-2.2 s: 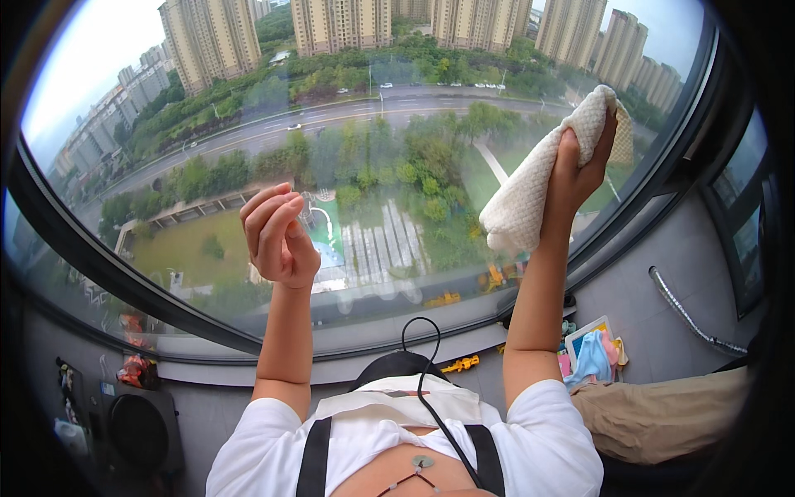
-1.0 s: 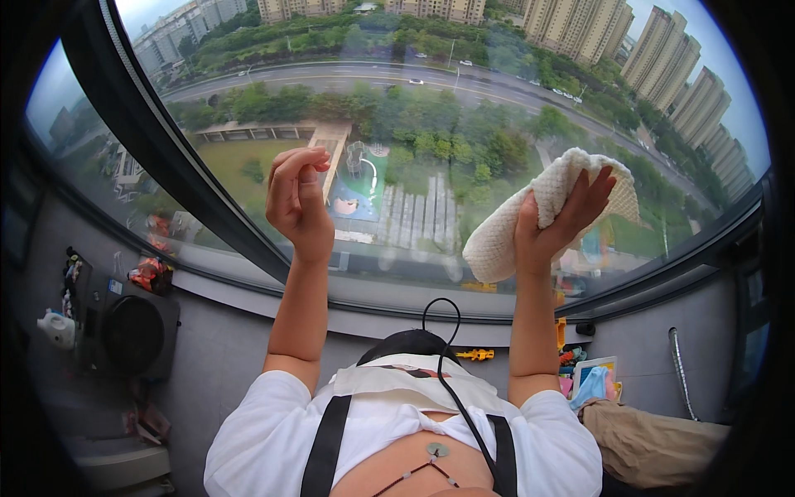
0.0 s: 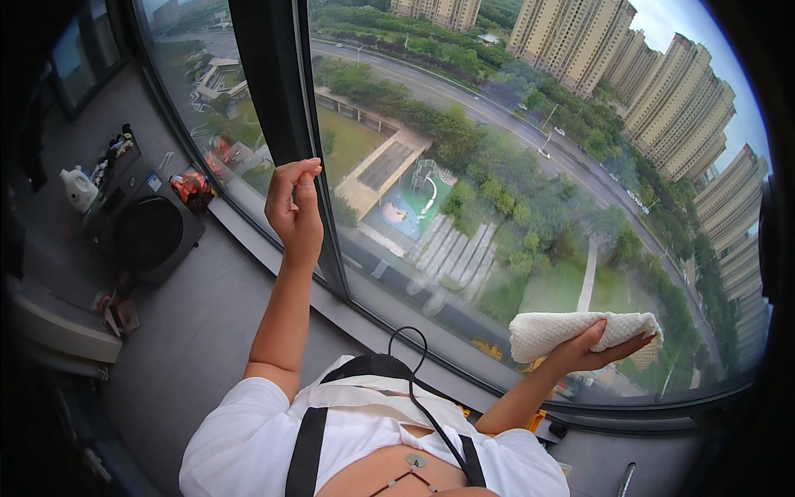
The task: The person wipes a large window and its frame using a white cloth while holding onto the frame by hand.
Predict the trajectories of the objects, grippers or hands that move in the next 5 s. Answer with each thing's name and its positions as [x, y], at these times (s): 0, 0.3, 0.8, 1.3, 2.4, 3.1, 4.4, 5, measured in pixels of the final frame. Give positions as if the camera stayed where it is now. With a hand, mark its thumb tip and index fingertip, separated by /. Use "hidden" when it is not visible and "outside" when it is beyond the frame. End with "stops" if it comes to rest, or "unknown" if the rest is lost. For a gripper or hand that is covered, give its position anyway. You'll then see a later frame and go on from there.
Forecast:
white textured cloth: [581, 333] [590, 311] [434, 138] [412, 215] [388, 244] [376, 126] [399, 232] [499, 217]
left hand: [303, 173]/[314, 165] [292, 156]/[303, 147] [296, 124]/[303, 117] [305, 134]/[309, 124] [319, 130]/[326, 122] [313, 126]/[322, 120] [321, 144]/[333, 135] [325, 137]/[336, 130]
right hand: [609, 323]/[649, 331] [631, 309]/[669, 306] [396, 133]/[427, 84] [390, 217]/[380, 179] [370, 239]/[361, 213] [356, 116]/[363, 71] [377, 235]/[361, 201] [507, 198]/[553, 195]

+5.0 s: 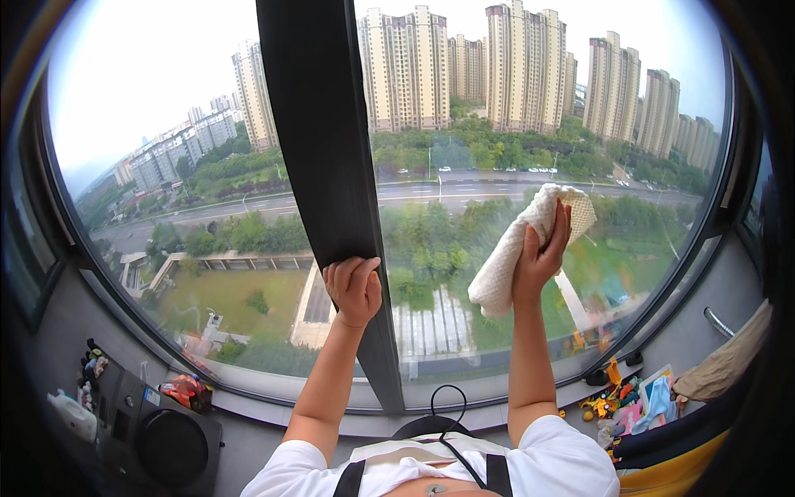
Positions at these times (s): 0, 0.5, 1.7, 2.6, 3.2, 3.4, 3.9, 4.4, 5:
white textured cloth: [527, 244] [491, 261] [438, 294] [564, 283] [534, 281] [513, 288] [610, 264] [657, 257] [614, 241]
left hand: [371, 269]/[374, 260] [339, 272]/[340, 261] [347, 268]/[349, 258] [425, 277]/[428, 273] [431, 279]/[432, 276] [464, 288]/[464, 285] [508, 279]/[504, 274] [497, 268]/[492, 271] [507, 275]/[504, 281]
right hand: [525, 229]/[545, 208] [458, 273]/[461, 237] [401, 304]/[406, 275] [545, 284]/[560, 262] [503, 288]/[513, 263] [485, 299]/[486, 279] [589, 263]/[604, 249] [656, 245]/[670, 230] [586, 247]/[601, 219]

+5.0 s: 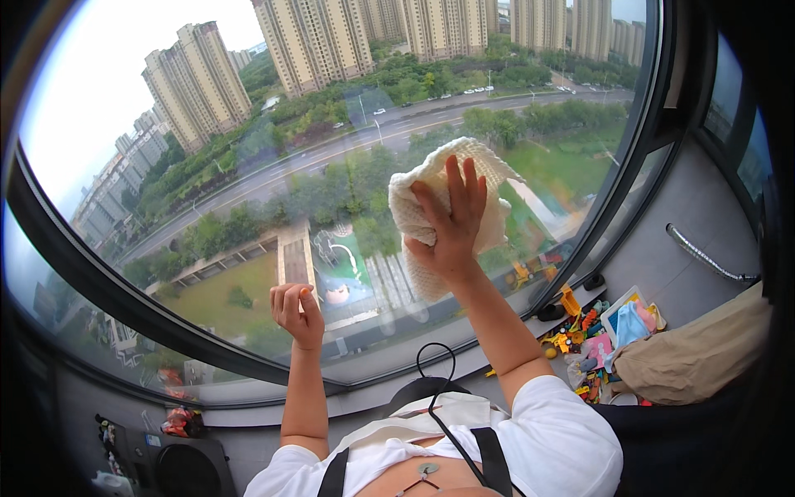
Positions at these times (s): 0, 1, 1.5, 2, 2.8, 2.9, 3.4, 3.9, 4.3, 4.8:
white textured cloth: [450, 209] [545, 192] [524, 205] [500, 239] [482, 237] [486, 221] [506, 208] [600, 145] [628, 142] [590, 220]
left hand: [304, 286]/[308, 290] [327, 276]/[327, 280] [319, 283]/[317, 287] [318, 278]/[317, 282] [319, 277]/[320, 281] [320, 275]/[321, 281] [412, 246]/[409, 251] [489, 212]/[481, 215] [477, 209]/[469, 211] [478, 207]/[468, 210]
right hand: [406, 227]/[413, 186] [527, 190]/[549, 154] [494, 222]/[507, 184] [473, 260]/[469, 235] [455, 255]/[445, 230] [454, 243]/[452, 213] [482, 231]/[472, 204] [586, 135]/[600, 104] [627, 125]/[641, 102] [590, 210]/[606, 192]

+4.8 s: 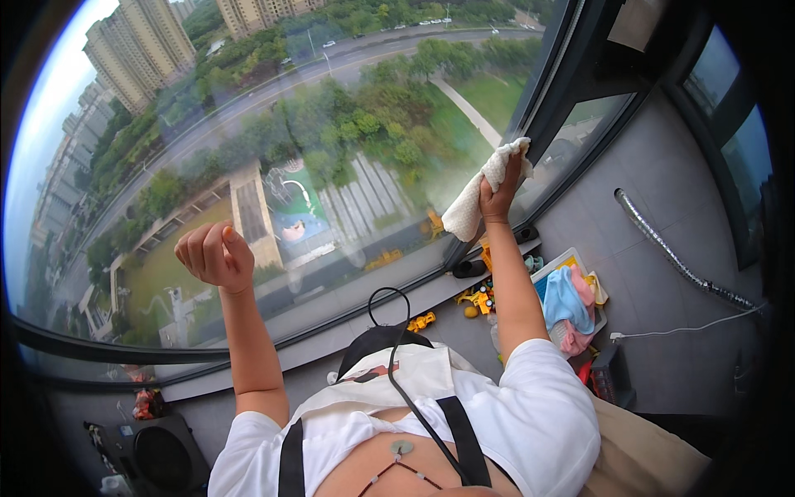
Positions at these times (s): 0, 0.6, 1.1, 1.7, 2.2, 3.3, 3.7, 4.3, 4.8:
white textured cloth: [487, 186] [508, 157] [457, 175] [398, 198] [511, 125] [185, 167] [403, 55] [534, 83] [301, 67]
left hand: [227, 222]/[228, 221] [243, 211]/[243, 213] [250, 217]/[250, 221] [237, 229]/[237, 233] [184, 257]/[188, 258] [137, 277]/[144, 269] [137, 271]/[142, 265] [148, 263]/[150, 264] [128, 289]/[130, 288]
right hand: [488, 173]/[516, 150] [517, 129]/[554, 132] [443, 167]/[472, 138] [376, 204]/[364, 189] [525, 96]/[556, 82] [163, 188]/[138, 130] [389, 31]/outside [562, 34]/[586, 28] [277, 22]/outside

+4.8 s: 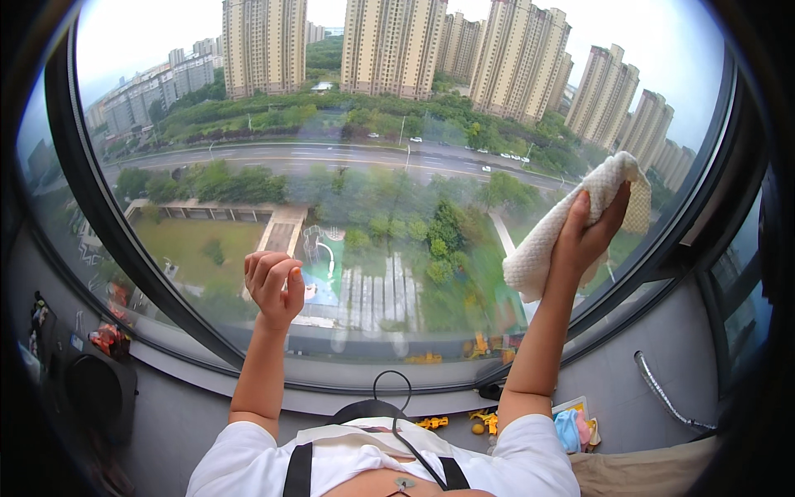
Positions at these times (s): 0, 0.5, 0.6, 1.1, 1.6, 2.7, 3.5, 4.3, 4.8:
white textured cloth: [576, 221] [409, 203] [390, 208] [573, 226] [384, 267] [323, 325] [321, 296] [268, 335] [169, 239]
left hand: [297, 265]/[295, 265] [257, 266]/[259, 268] [253, 264]/[257, 266] [247, 259]/[249, 261] [249, 274]/[252, 274] [193, 304]/[196, 305] [166, 295]/[168, 295] [165, 285]/[167, 285] [159, 287]/[165, 288]
right hand: [584, 193]/[623, 181] [356, 207]/[379, 145] [345, 216]/[354, 156] [595, 189]/[622, 175] [340, 274]/[359, 236] [308, 333]/[278, 321] [308, 295]/[333, 263] [259, 341]/[240, 321] [154, 227]/[153, 194]

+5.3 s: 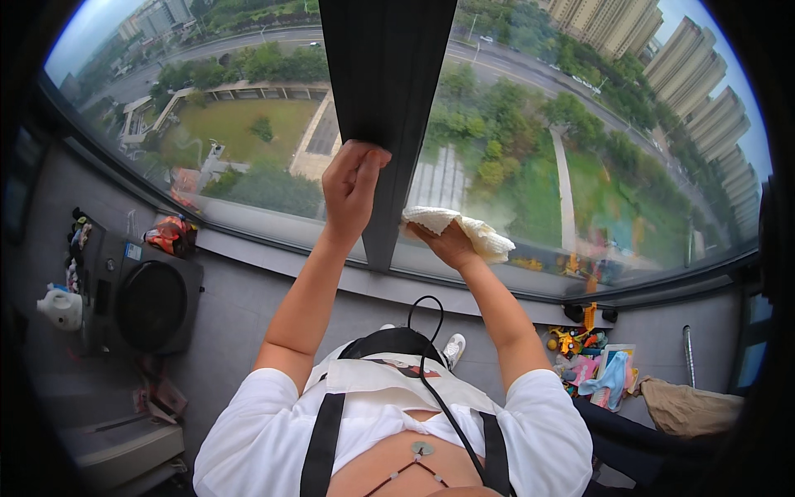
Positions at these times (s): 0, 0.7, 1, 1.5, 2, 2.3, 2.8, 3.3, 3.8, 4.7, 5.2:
white textured cloth: [457, 231] [443, 192] [467, 234] [572, 237] [475, 195] [542, 210] [626, 245] [646, 249] [593, 198] [685, 238] [683, 219]
left hand: [371, 154]/[382, 158] [368, 147]/[377, 151] [366, 146]/[376, 150] [368, 147]/[377, 151] [387, 153]/[391, 153] [465, 166]/[466, 166] [490, 166]/[488, 167] [494, 165]/[486, 171] [500, 169]/[497, 173] [523, 171]/[518, 175] [519, 173]/[513, 181]
right hand: [412, 225]/[418, 218] [411, 196]/[411, 171] [431, 229]/[433, 215] [580, 221]/[608, 223] [435, 193]/[430, 175] [503, 202]/[515, 185] [610, 234]/[629, 227] [651, 240]/[672, 241] [557, 185]/[580, 165] [695, 226]/[714, 232] [672, 205]/[698, 197]

